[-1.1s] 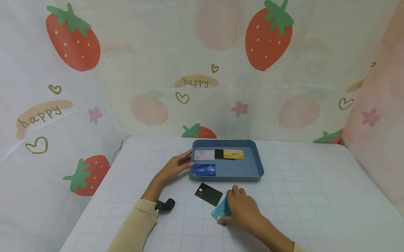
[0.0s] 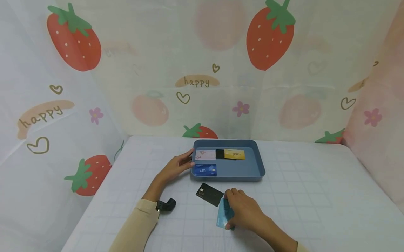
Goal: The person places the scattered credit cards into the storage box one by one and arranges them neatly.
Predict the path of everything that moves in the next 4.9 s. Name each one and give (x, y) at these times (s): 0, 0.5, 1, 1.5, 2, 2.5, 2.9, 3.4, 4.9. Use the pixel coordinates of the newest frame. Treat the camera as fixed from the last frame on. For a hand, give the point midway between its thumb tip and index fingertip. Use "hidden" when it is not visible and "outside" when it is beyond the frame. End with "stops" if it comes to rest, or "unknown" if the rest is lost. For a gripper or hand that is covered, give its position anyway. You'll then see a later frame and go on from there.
light blue VIP card: (225, 213) (229, 217) (232, 219) (235, 218) (237, 219) (238, 216) (239, 212) (238, 210) (233, 179)
right hand: (220, 207) (224, 205) (228, 205) (232, 200) (232, 201) (233, 198) (234, 195) (233, 192) (234, 167)

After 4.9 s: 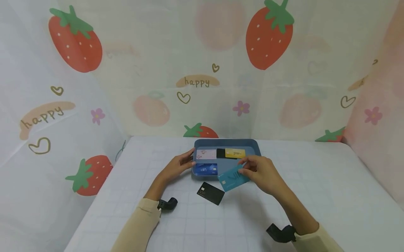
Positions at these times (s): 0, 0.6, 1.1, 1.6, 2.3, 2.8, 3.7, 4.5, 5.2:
light blue VIP card: (234, 178) (231, 163) (229, 159) (229, 157) (231, 159) (231, 163) (229, 166) stops
right hand: (234, 165) (233, 154) (231, 149) (232, 149) (233, 151) (233, 155) stops

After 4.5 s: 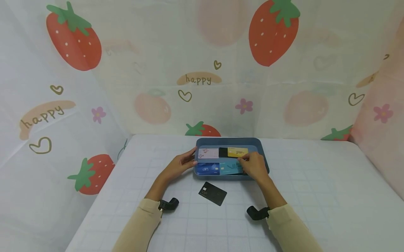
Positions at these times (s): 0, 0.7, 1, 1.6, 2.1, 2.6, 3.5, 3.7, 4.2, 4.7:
right hand: (234, 156) (235, 157) (235, 156) (235, 155) (225, 152) (217, 161) (212, 186) (213, 189) (214, 193) (214, 193)

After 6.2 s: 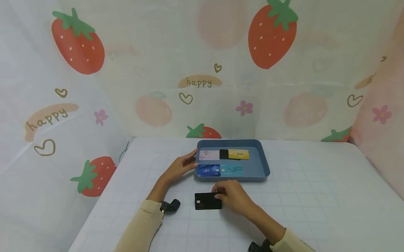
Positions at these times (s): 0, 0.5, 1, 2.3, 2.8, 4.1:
black credit card: (208, 201) (212, 197) (224, 186) (249, 163) (246, 167) (245, 169)
right hand: (210, 190) (215, 186) (226, 176) (249, 155) (246, 157) (244, 159)

